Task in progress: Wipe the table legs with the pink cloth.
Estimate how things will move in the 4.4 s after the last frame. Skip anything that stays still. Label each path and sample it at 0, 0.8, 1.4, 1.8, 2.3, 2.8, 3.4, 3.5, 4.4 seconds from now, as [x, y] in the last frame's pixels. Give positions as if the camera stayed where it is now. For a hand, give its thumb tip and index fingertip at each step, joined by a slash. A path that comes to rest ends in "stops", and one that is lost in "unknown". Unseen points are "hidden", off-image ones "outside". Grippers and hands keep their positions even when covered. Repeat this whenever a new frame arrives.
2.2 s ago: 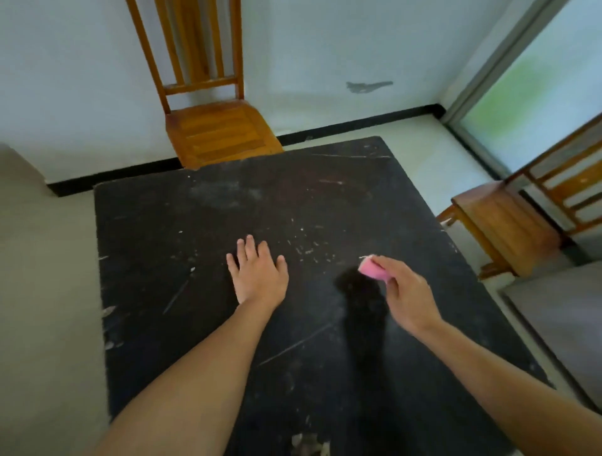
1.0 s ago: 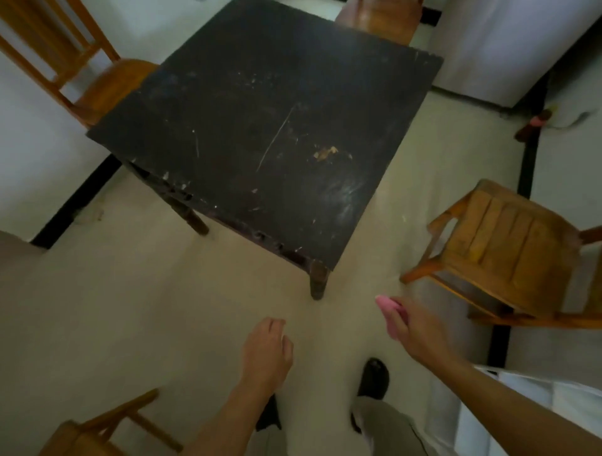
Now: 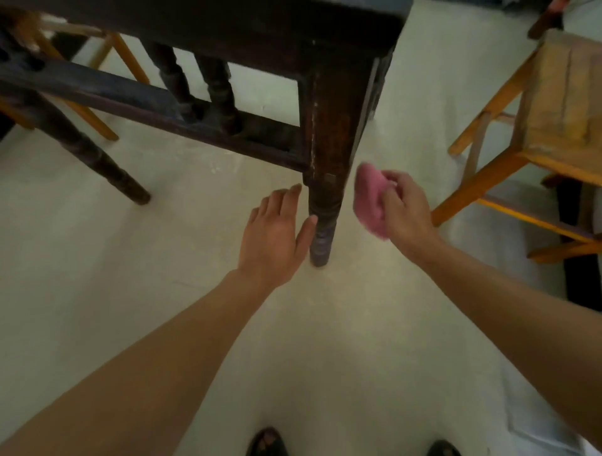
pink cloth: [372, 200] [352, 258] [341, 257] [323, 268] [329, 283] [335, 282] [348, 242] [349, 229] [351, 245]
left hand: [315, 213]/[297, 186] [309, 204]/[307, 174] [316, 194]/[301, 157] [320, 195]/[300, 158] [327, 219]/[323, 190] [325, 224]/[325, 196] [323, 234]/[327, 208] [325, 234]/[330, 208] [338, 260]/[334, 225]
right hand: [384, 180]/[380, 171] [357, 248]/[350, 254] [342, 259]/[334, 252] [326, 267]/[312, 261] [325, 282]/[322, 284] [326, 277]/[333, 281] [344, 234]/[348, 235] [349, 223]/[349, 221] [346, 241]/[350, 243]

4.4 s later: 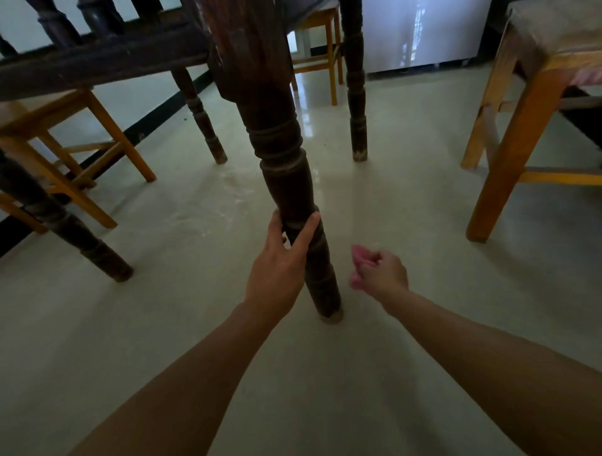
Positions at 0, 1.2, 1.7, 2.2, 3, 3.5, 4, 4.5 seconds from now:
pink cloth: [362, 264] [336, 343] [311, 225] [230, 115] [226, 152] [304, 203] [326, 300] [283, 256]
left hand: [329, 255]/[316, 209] [307, 264]/[310, 211] [305, 237]/[304, 209] [247, 135]/[249, 120] [224, 160]/[218, 141] [292, 219]/[303, 204] [312, 283]/[319, 275] [269, 254]/[270, 244]
right hand: [354, 258]/[360, 261] [334, 342]/[321, 343] [323, 225]/[316, 203] [336, 129]/[338, 110] [313, 137]/[284, 81] [317, 147]/[287, 90] [309, 173]/[292, 104] [293, 183]/[287, 102]

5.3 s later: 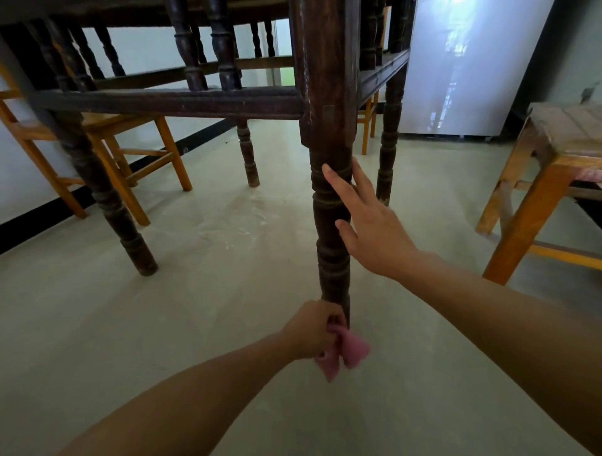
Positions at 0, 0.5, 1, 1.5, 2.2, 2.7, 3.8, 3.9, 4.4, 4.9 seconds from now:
pink cloth: [342, 349] [320, 341] [312, 322] [303, 323] [357, 368] [270, 454] hidden outside outside outside
left hand: [332, 329]/[340, 323] [313, 334]/[314, 324] [299, 313]/[301, 309] [300, 327]/[296, 321] [352, 369]/[354, 364] outside/[260, 449] unknown
right hand: [338, 221]/[328, 163] [330, 225]/[325, 168] [326, 239]/[328, 193] [322, 242]/[320, 214] [323, 241]/[322, 217] [332, 291]/[323, 254] unknown

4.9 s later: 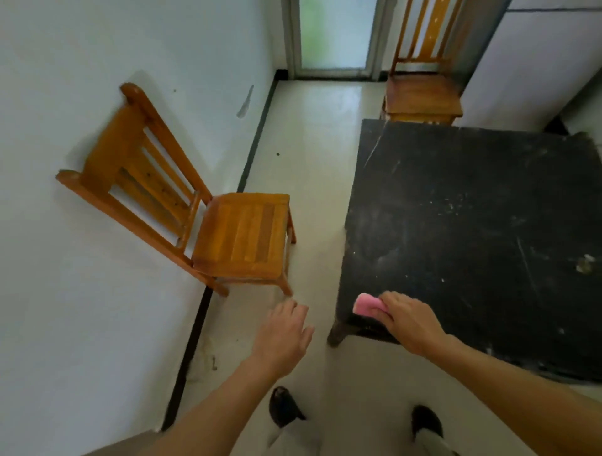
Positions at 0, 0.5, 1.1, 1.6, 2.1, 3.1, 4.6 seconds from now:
pink cloth: [369, 306] [376, 397] [341, 389] [360, 343] [352, 348] [342, 344] [341, 347]
left hand: [315, 318]/[310, 300] [310, 373]/[313, 349] [317, 364]/[319, 347] [332, 338]/[338, 329] [330, 332]/[337, 316] [334, 334]/[338, 313] [333, 342]/[338, 336]
right hand: [370, 308]/[376, 303] [378, 406]/[390, 407] [340, 395]/[348, 397] [361, 343]/[366, 341] [353, 346]/[356, 343] [345, 342]/[343, 341] [342, 348]/[341, 347]

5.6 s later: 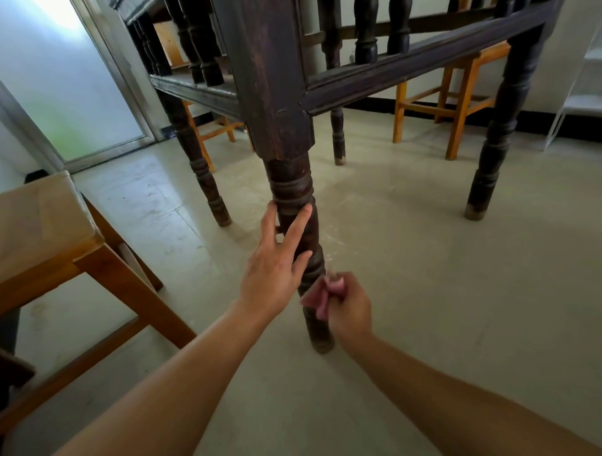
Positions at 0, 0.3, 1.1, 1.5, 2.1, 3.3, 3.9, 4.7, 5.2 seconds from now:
pink cloth: [324, 292] [335, 307] [343, 286] [351, 307] [335, 336] [263, 274] [298, 254] [334, 329] [301, 292]
left hand: [310, 252]/[305, 202] [308, 252]/[304, 202] [307, 256]/[302, 207] [309, 282]/[316, 248] [304, 284]/[315, 249] [265, 274]/[261, 269] [287, 244]/[287, 243] [342, 324]/[332, 328] [296, 286]/[295, 282]
right hand: [332, 291]/[323, 301] [343, 302]/[335, 291] [341, 291]/[339, 286] [347, 308]/[354, 299] [323, 344]/[332, 336] [272, 256]/[266, 247] [317, 171]/[309, 167] [315, 177]/[303, 162] [292, 206]/[306, 149]

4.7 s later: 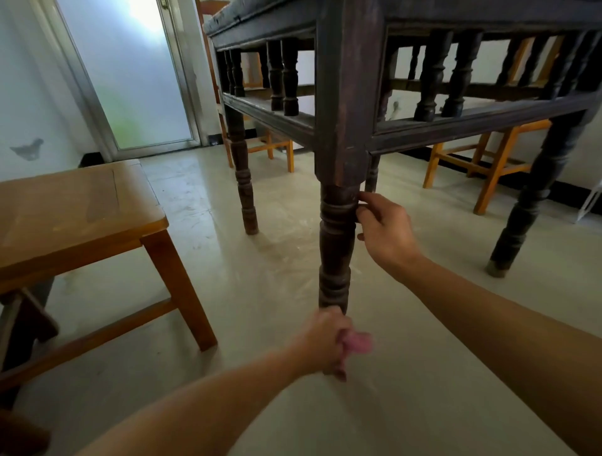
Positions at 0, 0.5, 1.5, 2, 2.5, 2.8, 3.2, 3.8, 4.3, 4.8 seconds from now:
pink cloth: [352, 346] [326, 306] [316, 310] [303, 306] [301, 313] [320, 353] [341, 374] [350, 380] [257, 398] [78, 146]
left hand: [360, 343]/[349, 345] [323, 300]/[323, 296] [318, 315]/[313, 305] [307, 317]/[303, 308] [305, 327]/[300, 310] [321, 351]/[316, 341] [331, 364]/[334, 366] [340, 378]/[341, 373] [259, 404]/[265, 397] [57, 156]/[71, 142]
right hand: [362, 206]/[353, 191] [337, 227]/[359, 182] [322, 245]/[315, 233] [318, 242]/[317, 237] [319, 237]/[317, 236] [318, 234]/[316, 235] [320, 231]/[319, 235] [321, 230]/[321, 237] [340, 293]/[323, 262] [246, 140]/[240, 163]

